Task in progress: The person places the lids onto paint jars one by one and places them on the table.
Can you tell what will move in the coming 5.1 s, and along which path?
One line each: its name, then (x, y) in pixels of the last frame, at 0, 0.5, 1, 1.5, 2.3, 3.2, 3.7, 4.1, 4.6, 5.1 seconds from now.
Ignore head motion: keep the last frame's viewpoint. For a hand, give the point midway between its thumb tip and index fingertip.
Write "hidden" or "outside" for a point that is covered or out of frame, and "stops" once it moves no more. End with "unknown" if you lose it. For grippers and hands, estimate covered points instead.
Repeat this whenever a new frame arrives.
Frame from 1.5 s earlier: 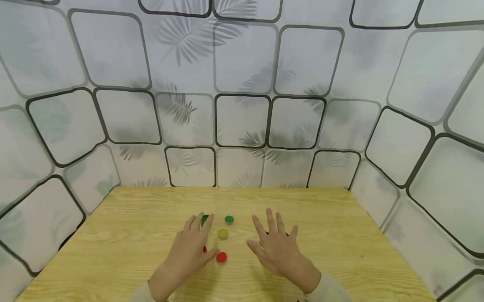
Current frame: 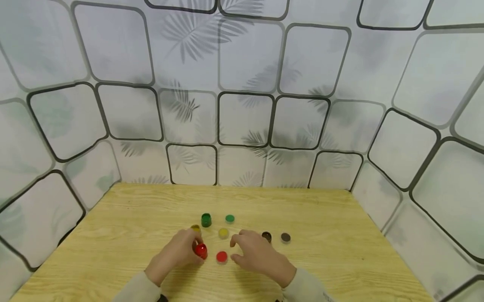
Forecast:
red paint jar: (201, 250) (197, 246) (206, 244) (212, 242) (216, 241) stops
red jar lid: (222, 257) (222, 257) (221, 257) (233, 255) (242, 239) (235, 236) (235, 236) (235, 236) (234, 237) (231, 237)
left hand: (203, 255) (200, 251) (207, 248) (214, 247) (221, 245) (223, 245) (224, 244) stops
right hand: (232, 253) (220, 258) (218, 262) (229, 258) (236, 243) (231, 238) (230, 238) stops

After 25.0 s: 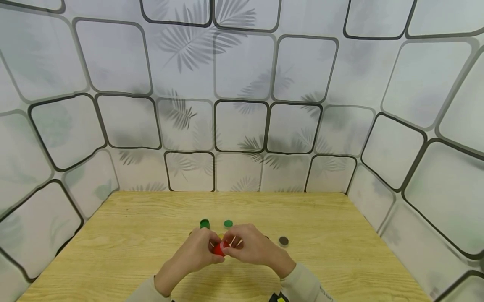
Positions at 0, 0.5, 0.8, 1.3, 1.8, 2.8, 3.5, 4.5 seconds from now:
red paint jar: (218, 249) (218, 248) (218, 249) (218, 246) (217, 254) (217, 266) stops
red jar lid: (224, 246) (224, 244) (224, 245) (224, 243) (221, 252) (217, 262) stops
left hand: (226, 255) (226, 253) (226, 254) (226, 250) (222, 259) (217, 267) (208, 250) (191, 240)
right hand: (223, 248) (222, 246) (222, 245) (223, 243) (234, 232) (238, 245) stops

